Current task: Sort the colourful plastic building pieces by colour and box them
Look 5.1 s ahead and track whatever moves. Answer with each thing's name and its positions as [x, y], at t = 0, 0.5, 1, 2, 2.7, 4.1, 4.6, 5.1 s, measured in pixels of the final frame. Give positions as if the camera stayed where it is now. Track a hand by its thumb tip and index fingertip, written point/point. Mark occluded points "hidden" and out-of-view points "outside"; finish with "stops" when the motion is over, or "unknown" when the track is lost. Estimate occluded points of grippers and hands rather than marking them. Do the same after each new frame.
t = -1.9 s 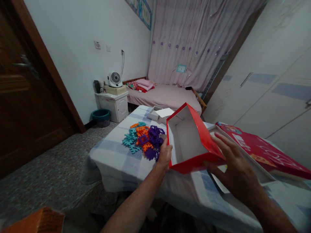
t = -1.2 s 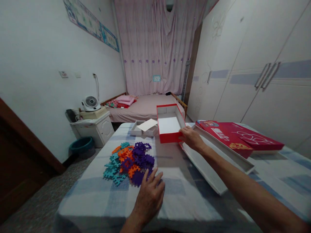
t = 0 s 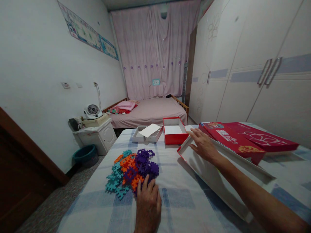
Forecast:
shallow white and red lid with green sticker: [221, 173] [218, 188] [223, 192] hidden [174, 127] stops
printed red box with hinged lid: [229, 141] [229, 141] [229, 141] [229, 141] [228, 144] [222, 159] [215, 173] [219, 173]
left hand: [156, 192]/[160, 187] [158, 193]/[161, 189] [158, 192]/[161, 188] [156, 192]/[160, 187] [157, 193]/[160, 187] [220, 187]/[205, 162] [206, 208]/[213, 200] [209, 211]/[214, 201]
right hand: [191, 143]/[187, 132] [254, 189]/[257, 182] [259, 192]/[256, 193] unknown

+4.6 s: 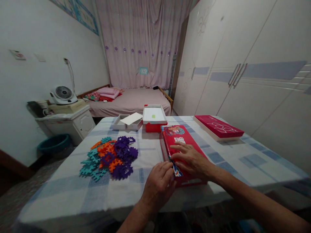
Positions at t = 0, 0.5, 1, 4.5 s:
printed red box with hinged lid: [182, 150] [184, 151] [190, 153] [154, 134]
left hand: [172, 178]/[177, 171] [174, 180]/[178, 172] [180, 181]/[182, 172] [153, 155]/[155, 152]
right hand: [177, 161]/[172, 159] [171, 165]/[175, 166] [177, 164]/[181, 168] [121, 123]/[129, 124]

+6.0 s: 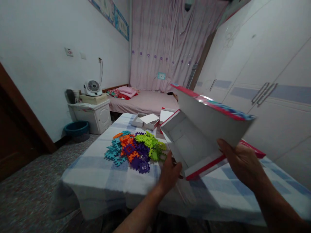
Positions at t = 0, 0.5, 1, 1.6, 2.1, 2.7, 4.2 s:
printed red box with hinged lid: [202, 137] [202, 129] [202, 126] stops
crimson lid with flower drawing: [254, 150] [254, 150] [254, 150] [245, 142] [245, 141] [245, 142] [246, 157]
shallow pale pink box tray: hidden hidden hidden [229, 147] [228, 145] [229, 145] [235, 168]
left hand: [183, 162]/[181, 152] [170, 170]/[173, 168] [170, 170]/[171, 168] [173, 169]/[171, 168] [171, 169]/[170, 168] [173, 169]/[172, 168] [209, 164]/[211, 160]

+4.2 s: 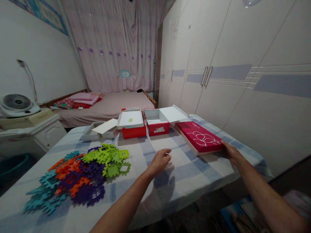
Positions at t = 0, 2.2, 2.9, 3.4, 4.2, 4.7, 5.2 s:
crimson lid with flower drawing: [199, 137] [167, 167] [168, 161] [193, 156] [219, 151] [188, 128] [187, 129]
shallow pale pink box tray: [195, 149] hidden hidden [166, 169] [166, 169] [166, 169] [162, 168]
left hand: [170, 157]/[172, 151] [150, 180]/[146, 167] [151, 186]/[143, 162] [143, 179]/[144, 167] [142, 187]/[147, 179] [142, 185]/[147, 177] [147, 182]/[144, 170]
right hand: [218, 141]/[217, 142] [192, 167]/[185, 161] [194, 167]/[192, 158] unknown

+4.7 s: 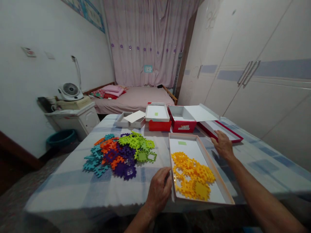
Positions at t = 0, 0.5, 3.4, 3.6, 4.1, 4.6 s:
crimson lid with flower drawing: [220, 130] [213, 132] stops
shallow pale pink box tray: [195, 166] [191, 165] [152, 145] [165, 150] [187, 170] [253, 158]
bunch of yellow pieces: [192, 176] [189, 173] [140, 157] stops
left hand: [170, 176]/[175, 170] [177, 174]/[171, 163] [163, 161]/[167, 155] [163, 165]/[165, 158] [164, 172]/[164, 165] [161, 175]/[162, 173]
right hand: [212, 138]/[214, 132] [215, 171]/[208, 162] [153, 161]/[155, 171] [187, 168]/[181, 162] [209, 200]/[203, 190] [271, 187]/[270, 184]

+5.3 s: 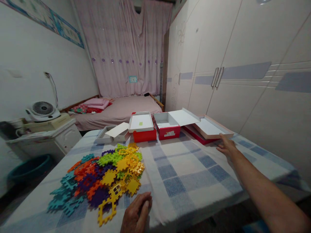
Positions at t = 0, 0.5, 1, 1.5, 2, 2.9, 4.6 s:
shallow pale pink box tray: [210, 127] [204, 128] [196, 128] stops
pile of mixed colourful building pieces: [83, 182] [83, 182] [83, 182] [102, 179] [106, 177] [112, 176] [118, 175]
left hand: [150, 202]/[153, 196] [151, 201]/[155, 196] [104, 203]/[106, 189] [74, 183]/[58, 181] [90, 168]/[85, 163] [81, 164]/[78, 161] [102, 148]/[101, 149]

